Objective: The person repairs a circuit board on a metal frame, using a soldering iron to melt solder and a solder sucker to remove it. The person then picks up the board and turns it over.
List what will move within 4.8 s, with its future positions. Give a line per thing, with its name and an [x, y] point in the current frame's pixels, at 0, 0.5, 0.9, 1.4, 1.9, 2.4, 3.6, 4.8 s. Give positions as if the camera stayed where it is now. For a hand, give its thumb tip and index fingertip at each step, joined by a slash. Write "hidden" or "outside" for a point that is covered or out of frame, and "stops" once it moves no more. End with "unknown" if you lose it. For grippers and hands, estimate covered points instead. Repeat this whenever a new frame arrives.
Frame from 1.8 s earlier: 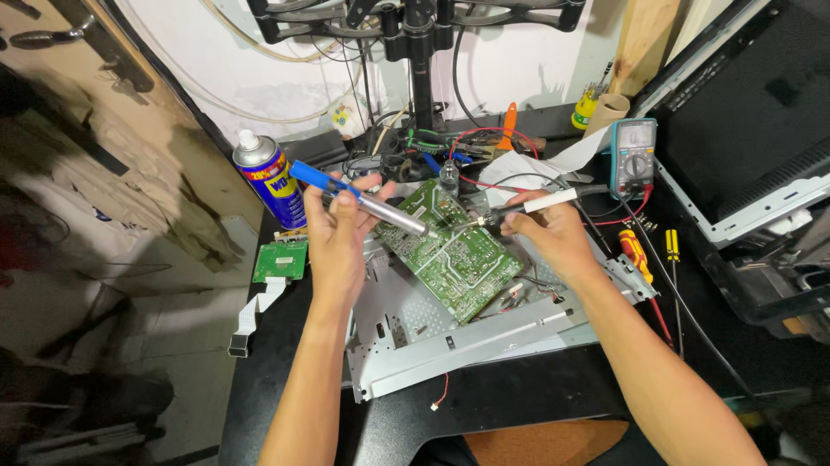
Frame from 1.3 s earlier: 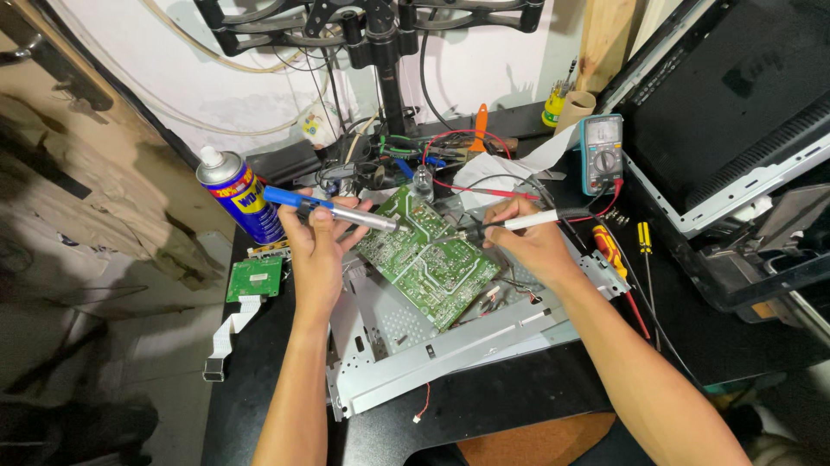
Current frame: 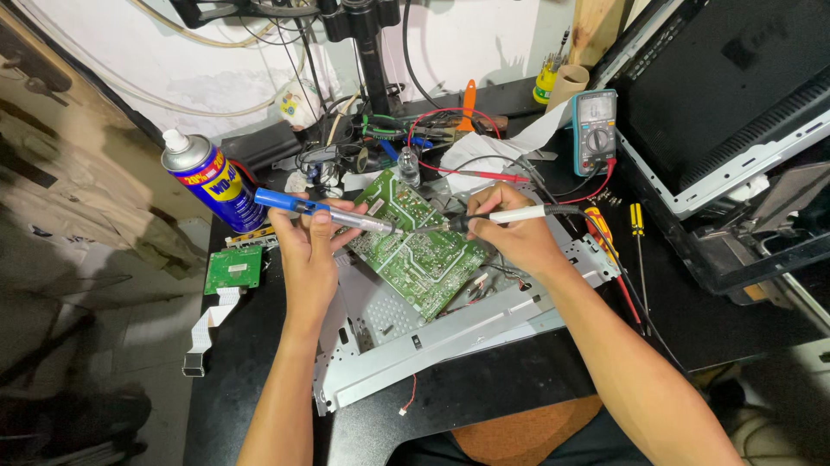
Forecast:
blue and silver solder sucker: [327, 214] [329, 214] [331, 216] [320, 237] [334, 239] [336, 240] [207, 223] [216, 255]
white-handled soldering iron: [486, 219] [488, 219] [488, 218] [488, 217] [487, 217] [488, 218] [497, 206] [493, 202]
left hand: [319, 209]/[308, 196] [324, 210]/[313, 198] [328, 212]/[316, 201] [320, 236]/[303, 227] [336, 242]/[318, 230] [338, 243]/[321, 231] [132, 238]/[205, 214] [205, 249]/[228, 251]
right hand: [470, 225]/[483, 212] [471, 226]/[482, 213] [472, 225]/[483, 213] [473, 223]/[482, 212] [471, 224]/[482, 212] [471, 224]/[481, 212] [480, 208]/[490, 200] [474, 206]/[483, 193]

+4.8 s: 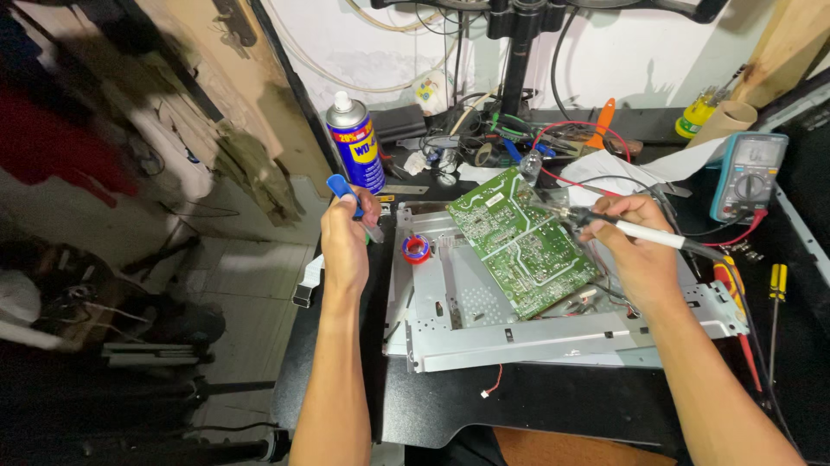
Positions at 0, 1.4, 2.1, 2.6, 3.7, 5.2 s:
blue and silver solder sucker: [355, 207] [472, 256] [404, 209] [387, 207] [414, 219] [419, 246]
white-handled soldering iron: [619, 227] [586, 235] [612, 204] [577, 158] [556, 182] [559, 183]
left hand: [349, 200]/[365, 207] [485, 269]/[481, 226] [415, 215]/[421, 190] [384, 201]/[377, 183] [409, 218]/[405, 205] [426, 252]/[409, 236]
right hand: [596, 225]/[610, 214] [559, 253]/[573, 215] [593, 207]/[586, 186] [578, 156]/[608, 122] [551, 184]/[586, 138] [553, 184]/[591, 138]

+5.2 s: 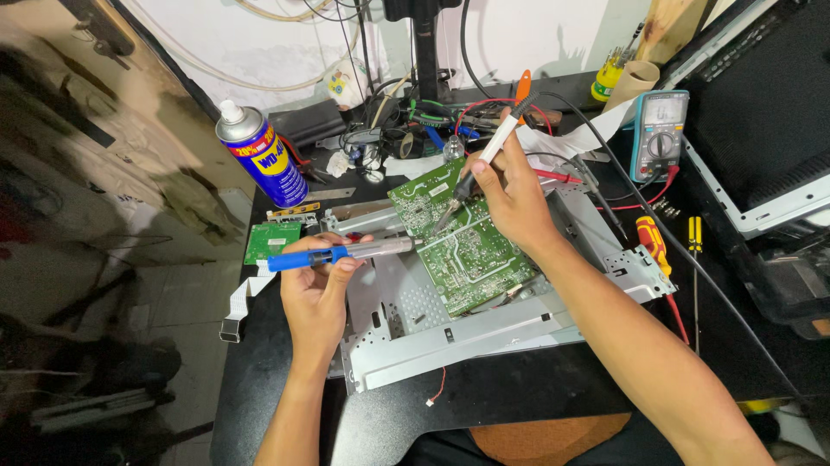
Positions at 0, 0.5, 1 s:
left hand: [353, 260]/[332, 245] [368, 268]/[343, 251] [366, 267]/[343, 249]

